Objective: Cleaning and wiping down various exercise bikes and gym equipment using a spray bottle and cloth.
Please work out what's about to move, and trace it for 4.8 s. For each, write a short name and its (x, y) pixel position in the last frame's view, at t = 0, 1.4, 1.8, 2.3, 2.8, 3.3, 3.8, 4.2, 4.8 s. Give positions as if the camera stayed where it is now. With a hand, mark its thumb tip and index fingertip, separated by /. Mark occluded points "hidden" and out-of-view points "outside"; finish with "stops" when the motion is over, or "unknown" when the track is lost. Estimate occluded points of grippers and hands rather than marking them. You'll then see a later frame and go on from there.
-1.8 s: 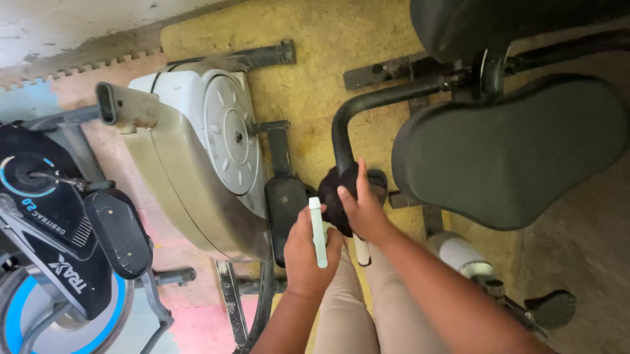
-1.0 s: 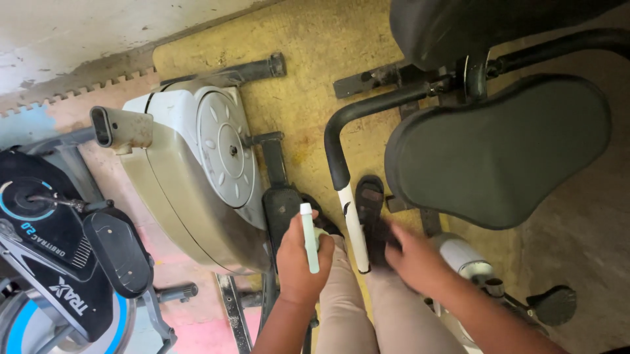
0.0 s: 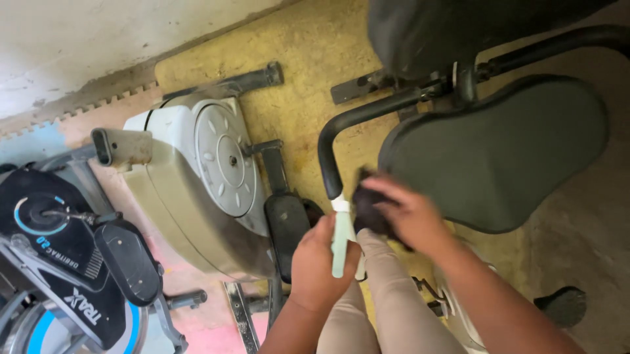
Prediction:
pale green spray bottle: (341, 242) (398, 249) (388, 243) (464, 213) (520, 178) (529, 147) (501, 125) (529, 137) (513, 147)
dark cleaning cloth: (372, 208) (485, 188) (482, 193) (486, 196) (486, 190) outside (552, 75) (548, 80) (605, 104)
left hand: (352, 243)/(339, 215) (408, 253)/(406, 212) (397, 248)/(401, 206) (474, 222)/(472, 183) (530, 188)/(520, 154) (543, 150)/(525, 138) (514, 127)/(520, 103) (535, 138)/(547, 105) (519, 147)/(536, 119)
right hand: (380, 207)/(368, 182) (442, 191)/(469, 165) (437, 199)/(461, 171) (441, 203)/(467, 174) (502, 191)/(503, 182) outside (490, 79)/(499, 64) (489, 94)/(503, 76) (590, 123)/(621, 97)

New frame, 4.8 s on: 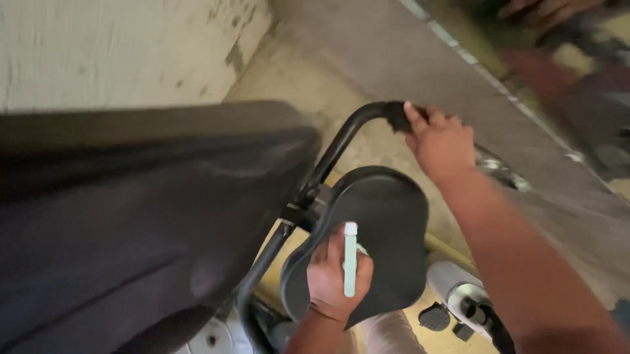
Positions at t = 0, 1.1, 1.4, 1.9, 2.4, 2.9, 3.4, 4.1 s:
pale green spray bottle: (350, 261) outside outside outside outside outside outside outside
dark cleaning cloth: (404, 118) outside outside outside outside outside outside outside
left hand: (357, 250)/(349, 225) outside outside outside outside outside outside outside
right hand: (407, 139)/(409, 105) outside outside outside outside outside outside outside

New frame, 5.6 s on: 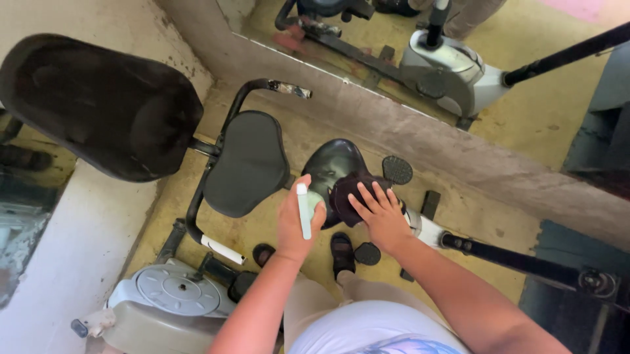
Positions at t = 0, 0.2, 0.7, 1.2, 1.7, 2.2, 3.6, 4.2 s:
dark cleaning cloth: (358, 196) (361, 190) (346, 176) (333, 156) (333, 155) (354, 143) (346, 155) (352, 156)
right hand: (363, 226)/(349, 196) (374, 206)/(367, 190) (340, 202)/(331, 175) (321, 177)/(319, 159) (324, 179)/(314, 159) (351, 157)/(365, 141) (333, 182)/(320, 163) (350, 172)/(362, 148)

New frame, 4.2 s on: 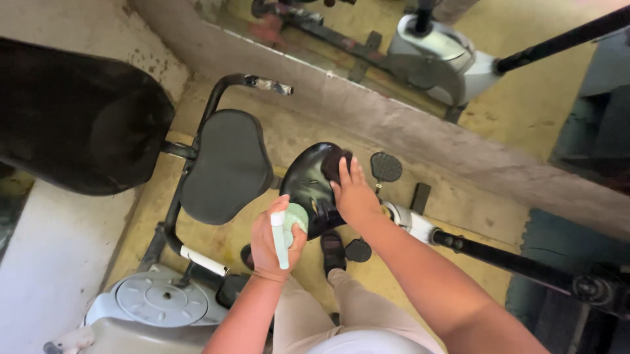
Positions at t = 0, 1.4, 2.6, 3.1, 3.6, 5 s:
pale green spray bottle: (285, 231) (303, 281) (368, 301) (390, 303) (366, 313) (327, 275)
dark cleaning cloth: (337, 164) (342, 261) (370, 267) (260, 168) (307, 196) (307, 153)
left hand: (296, 227)/(285, 203) (308, 289)/(325, 268) (348, 349)/(363, 261) (266, 182)/(240, 144) (320, 241)/(330, 211) (303, 157)/(302, 153)
right hand: (334, 181)/(347, 156) (344, 276)/(353, 259) (355, 321)/(366, 280) (389, 303)/(398, 288) (364, 311)/(386, 291) (318, 280)/(326, 248)

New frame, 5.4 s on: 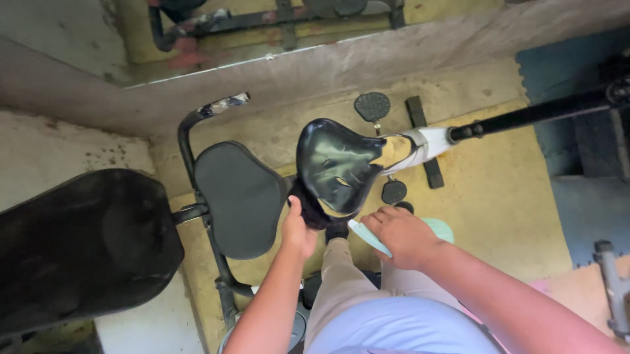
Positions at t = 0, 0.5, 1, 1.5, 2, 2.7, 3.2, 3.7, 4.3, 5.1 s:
pale green spray bottle: (384, 239) (377, 233) (405, 231) (414, 229) (400, 241) (401, 234) (390, 237) (392, 232) (447, 228) (467, 225)
dark cleaning cloth: (309, 206) (297, 172) (343, 181) (347, 135) (361, 182) (323, 127) (296, 182) (344, 231) (389, 134) (404, 157)
left hand: (291, 197)/(307, 194) (310, 180)/(296, 169) (357, 226)/(369, 193) (375, 143)/(368, 122) (367, 226)/(374, 193) (327, 139)/(320, 121) (303, 190)/(291, 180) (329, 224)/(344, 235) (393, 161)/(381, 135) (415, 162)/(400, 159)
right hand: (379, 249)/(364, 220) (378, 246)/(381, 230) (400, 238)/(397, 211) (407, 236)/(403, 207) (396, 245)/(389, 214) (397, 241)/(389, 213) (387, 244)/(379, 216) (388, 243)/(379, 216) (436, 233)/(440, 203) (459, 233)/(461, 202)

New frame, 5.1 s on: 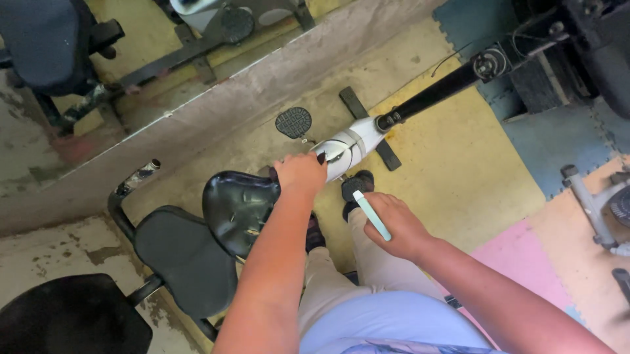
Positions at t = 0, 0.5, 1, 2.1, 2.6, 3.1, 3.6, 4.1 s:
pale green spray bottle: (373, 217) (359, 223) (352, 214) (359, 219) (359, 227) (279, 259) (220, 263) (199, 304)
dark cleaning cloth: (313, 160) (304, 177) (267, 169) (284, 179) (276, 163) (254, 241) (172, 258) (150, 305)
left hand: (324, 163)/(312, 163) (321, 203)/(328, 191) (255, 168)/(263, 166) (319, 181)/(321, 176) (249, 149)/(246, 140) (225, 204)/(273, 203) (87, 308)/(96, 297) (243, 310)/(177, 315)
right hand: (368, 227)/(363, 196) (354, 232)/(346, 201) (343, 217)/(336, 190) (356, 229)/(352, 208) (355, 234)/(342, 207) (278, 268)/(258, 256) (212, 268)/(190, 247) (195, 317)/(167, 297)

